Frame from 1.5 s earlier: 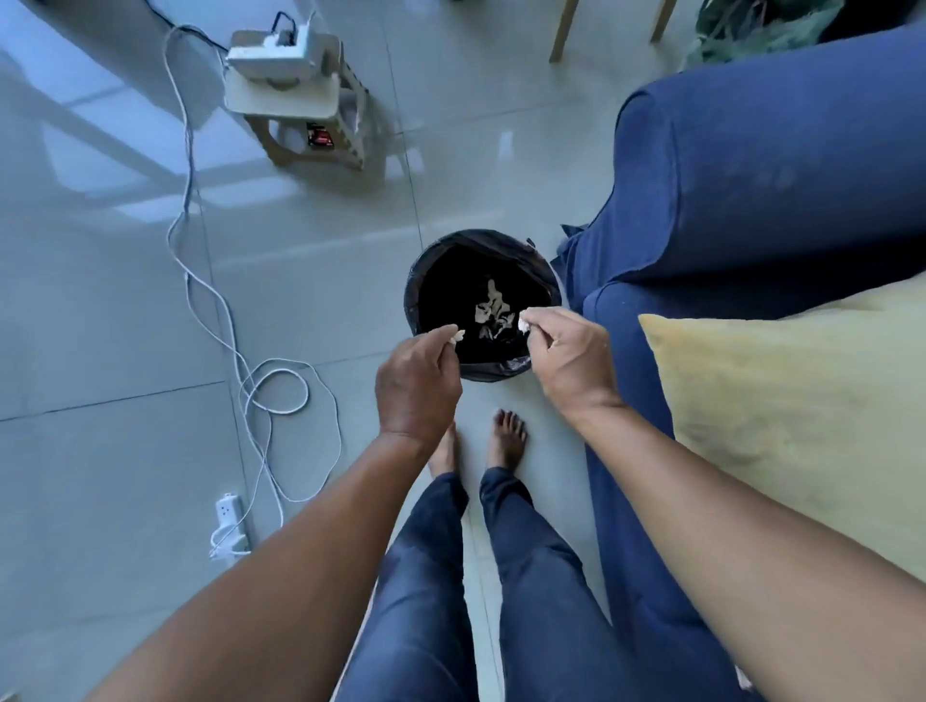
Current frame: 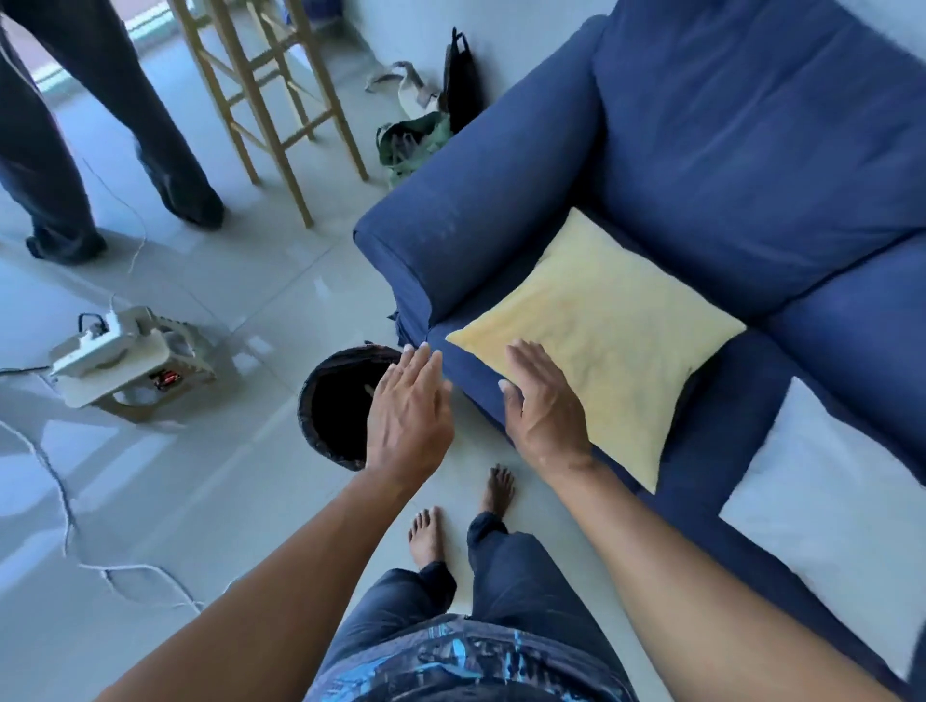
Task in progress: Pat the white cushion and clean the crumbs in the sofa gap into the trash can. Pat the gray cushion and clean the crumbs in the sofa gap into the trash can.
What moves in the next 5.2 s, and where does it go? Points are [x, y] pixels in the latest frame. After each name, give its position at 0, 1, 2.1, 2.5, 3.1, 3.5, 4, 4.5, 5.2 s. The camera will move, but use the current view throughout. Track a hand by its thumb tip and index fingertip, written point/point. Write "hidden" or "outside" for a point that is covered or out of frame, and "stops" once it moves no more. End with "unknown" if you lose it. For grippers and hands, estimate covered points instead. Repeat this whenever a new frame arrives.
small white paper scrap: hidden [899, 619] [899, 619] [899, 619] [899, 619] [903, 623] [907, 628] [919, 627] outside
small white paper scrap: hidden [921, 536] [921, 536] [921, 536] [921, 536] [921, 536] [921, 536] [917, 549] outside
left hand: [447, 383]/[441, 354] outside outside outside outside [917, 637]/[914, 604] [907, 632]/[906, 630] [920, 628]/[918, 618] outside
right hand: [518, 383]/[521, 350] outside outside outside outside outside outside outside/[911, 551] outside

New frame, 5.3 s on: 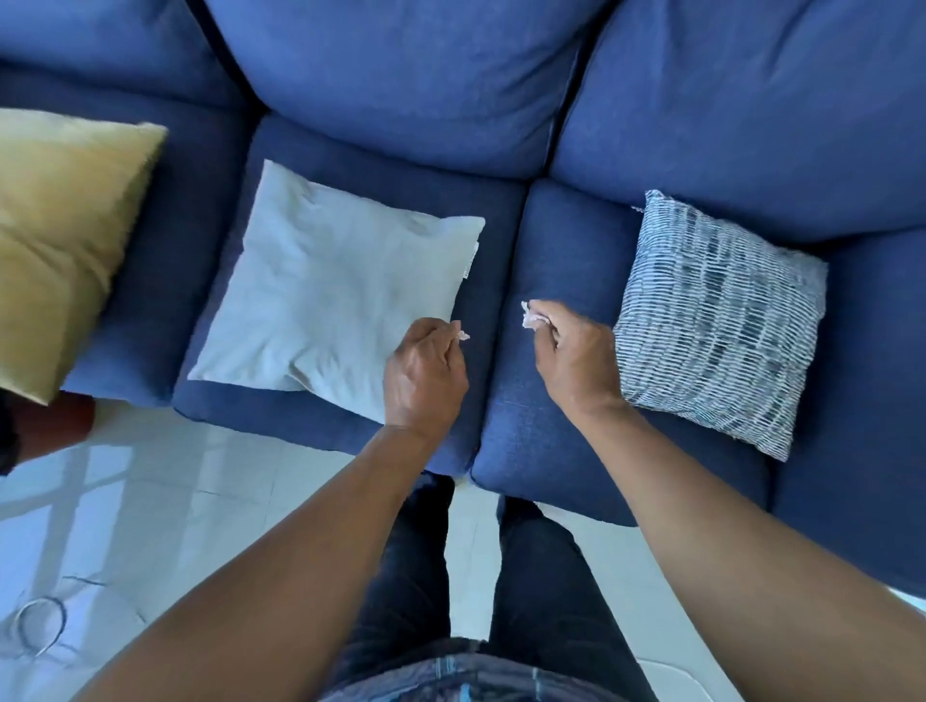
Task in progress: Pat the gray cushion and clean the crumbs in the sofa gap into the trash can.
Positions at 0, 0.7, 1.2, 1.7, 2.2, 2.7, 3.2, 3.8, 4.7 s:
small white paper scrap: [462, 334] [242, 534] outside outside outside outside outside outside hidden
small white paper scrap: [532, 317] [334, 445] outside outside outside outside outside hidden hidden
left hand: [448, 341]/[457, 331] [219, 565]/[229, 543] outside outside outside outside outside outside outside
right hand: [548, 321]/[536, 303] [373, 430]/[339, 444] outside outside outside outside outside outside outside

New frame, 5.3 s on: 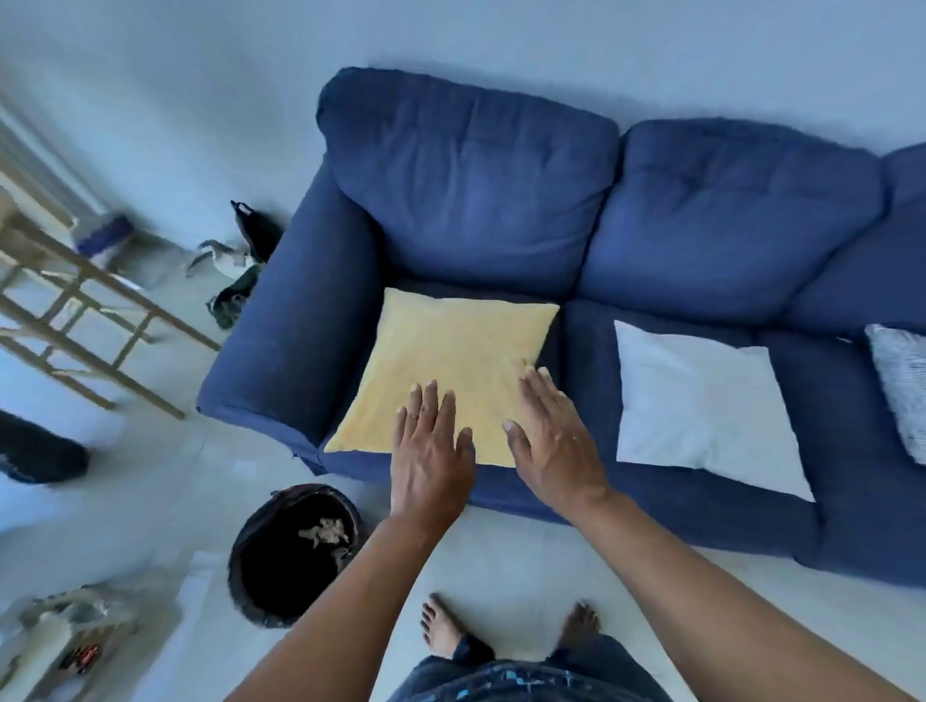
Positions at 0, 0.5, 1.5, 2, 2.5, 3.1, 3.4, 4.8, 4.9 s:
gray patterned cushion: [903, 384] [903, 384] [903, 384] [903, 384] [903, 384] [903, 384] [903, 384] outside outside
left hand: [473, 425]/[457, 387] [837, 474]/[832, 417] outside outside outside outside outside outside outside
right hand: [524, 419]/[536, 375] [885, 514]/outside outside outside outside outside outside outside outside

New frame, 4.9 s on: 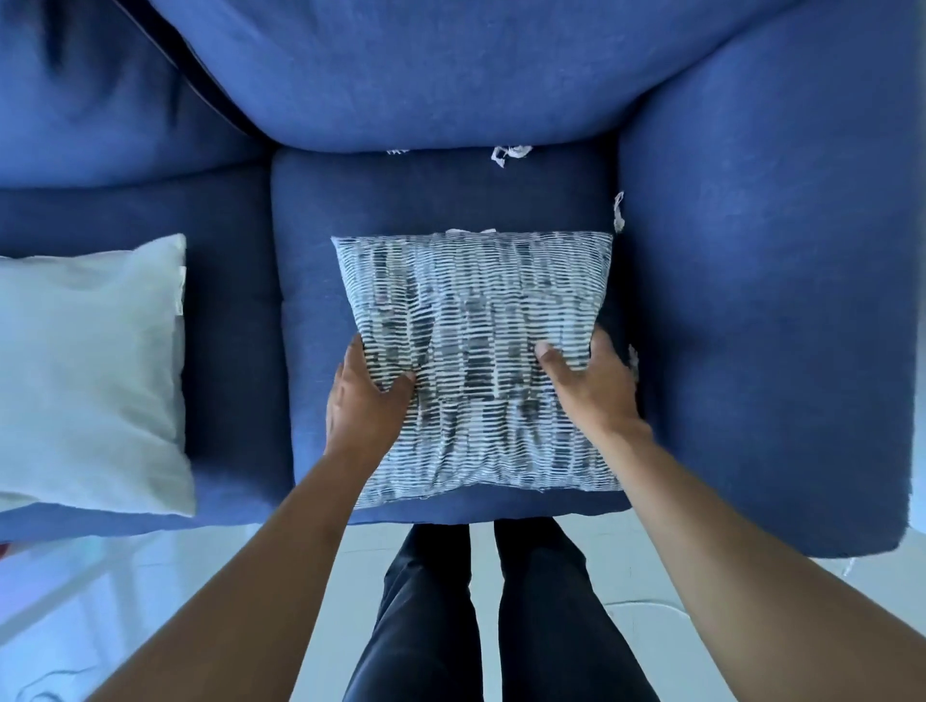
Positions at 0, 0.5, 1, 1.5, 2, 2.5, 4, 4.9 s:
small white paper scrap: [398, 151] [398, 151] [398, 153] [398, 155] [412, 178] [412, 190] [59, 525] outside
twisted white paper scrap: [509, 153] [509, 153] [509, 153] [509, 153] [509, 153] [496, 167] [323, 448] outside
left hand: [407, 368]/[382, 339] [400, 227]/[378, 202] [415, 159]/[383, 160] [391, 156]/[392, 157] [389, 184]/[408, 173] [390, 197]/[402, 183] [57, 556]/[42, 516] outside
right hand: [540, 342]/[572, 325] [518, 240]/[545, 201] [501, 195]/[518, 151] [499, 187]/[519, 149] [523, 194]/[507, 189] [513, 175]/[501, 152] [329, 414]/[274, 400] outside

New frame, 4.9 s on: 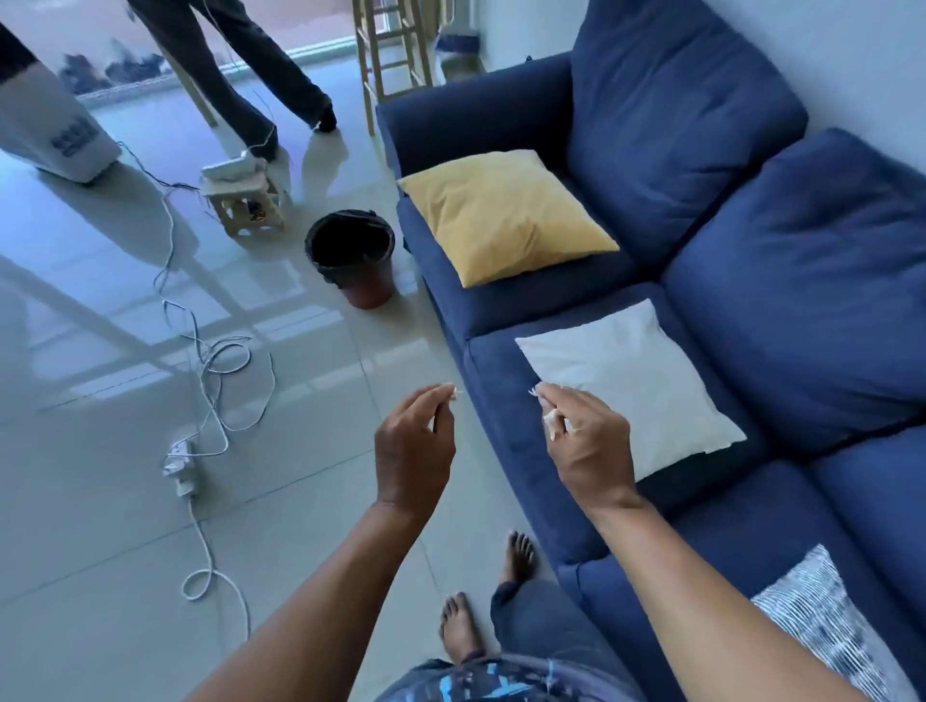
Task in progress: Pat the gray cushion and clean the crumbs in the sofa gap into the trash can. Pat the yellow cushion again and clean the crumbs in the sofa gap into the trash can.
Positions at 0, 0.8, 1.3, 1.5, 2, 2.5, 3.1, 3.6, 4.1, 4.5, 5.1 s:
small white paper scrap: [453, 394] [339, 242] [294, 157] [276, 139] [287, 146] [321, 211] hidden hidden hidden hidden hidden
twisted white paper scrap: [551, 418] [410, 219] [354, 148] [338, 134] [334, 142] [346, 203] hidden hidden hidden hidden hidden
left hand: [436, 404]/[447, 391] [331, 252]/[338, 236] [285, 167]/[289, 155] [269, 145]/[274, 136] [280, 149]/[283, 144] [317, 210]/[321, 212] [317, 223]/[320, 222] [304, 158]/[303, 154] [335, 106]/[338, 93] [407, 102]/[421, 79] [494, 250]/[536, 209]
right hand: [560, 404]/[539, 386] [414, 212]/[395, 197] [359, 147]/[343, 134] [338, 132]/[325, 120] [335, 140]/[325, 135] [347, 200]/[342, 201] [352, 215]/[351, 210] [339, 152]/[341, 145] [362, 107]/[378, 92] [427, 123]/[458, 109] [496, 292]/[551, 294]

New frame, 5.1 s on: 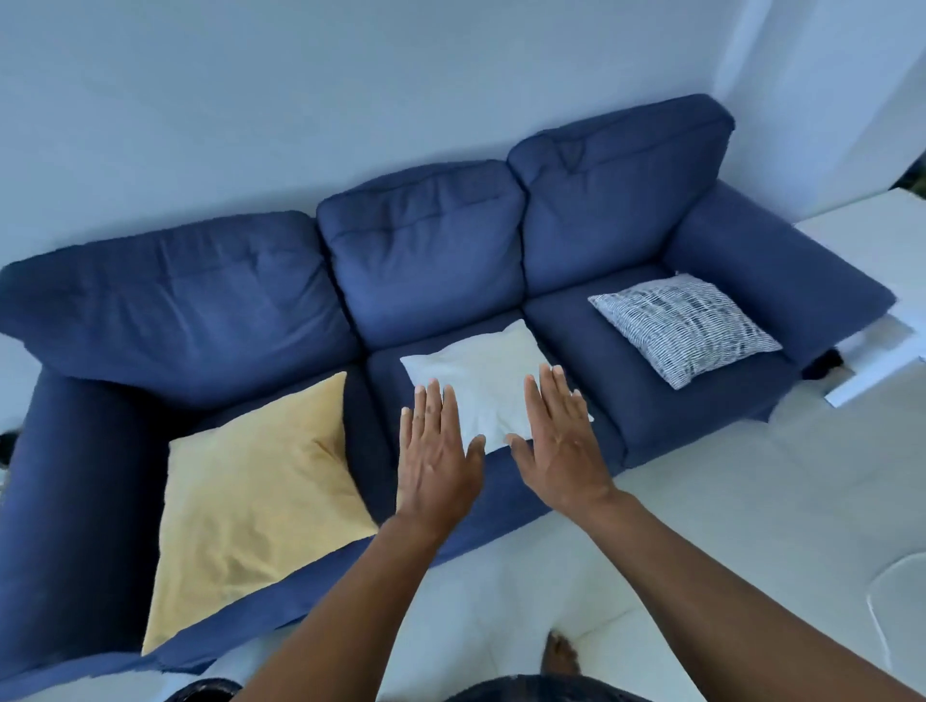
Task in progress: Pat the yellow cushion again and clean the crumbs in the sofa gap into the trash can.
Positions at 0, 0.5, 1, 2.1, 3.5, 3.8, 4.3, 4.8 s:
gray patterned cushion: [684, 326] [684, 326] [684, 326] [684, 326] [684, 326] [679, 318] [651, 280] [654, 274]
left hand: [476, 432]/[440, 385] [653, 392]/[629, 343] [725, 327]/[708, 284] [799, 261]/[778, 232] [669, 310]/[645, 303] [661, 310]/[638, 319] [629, 283]/[614, 286] [671, 268]/[657, 261]
right hand: [515, 437]/[534, 382] [687, 400]/[720, 355] [756, 341]/[795, 304] [837, 273]/[853, 245] [702, 295]/[701, 286] [699, 290]/[703, 298] [670, 269]/[668, 274] [707, 272]/[706, 266]

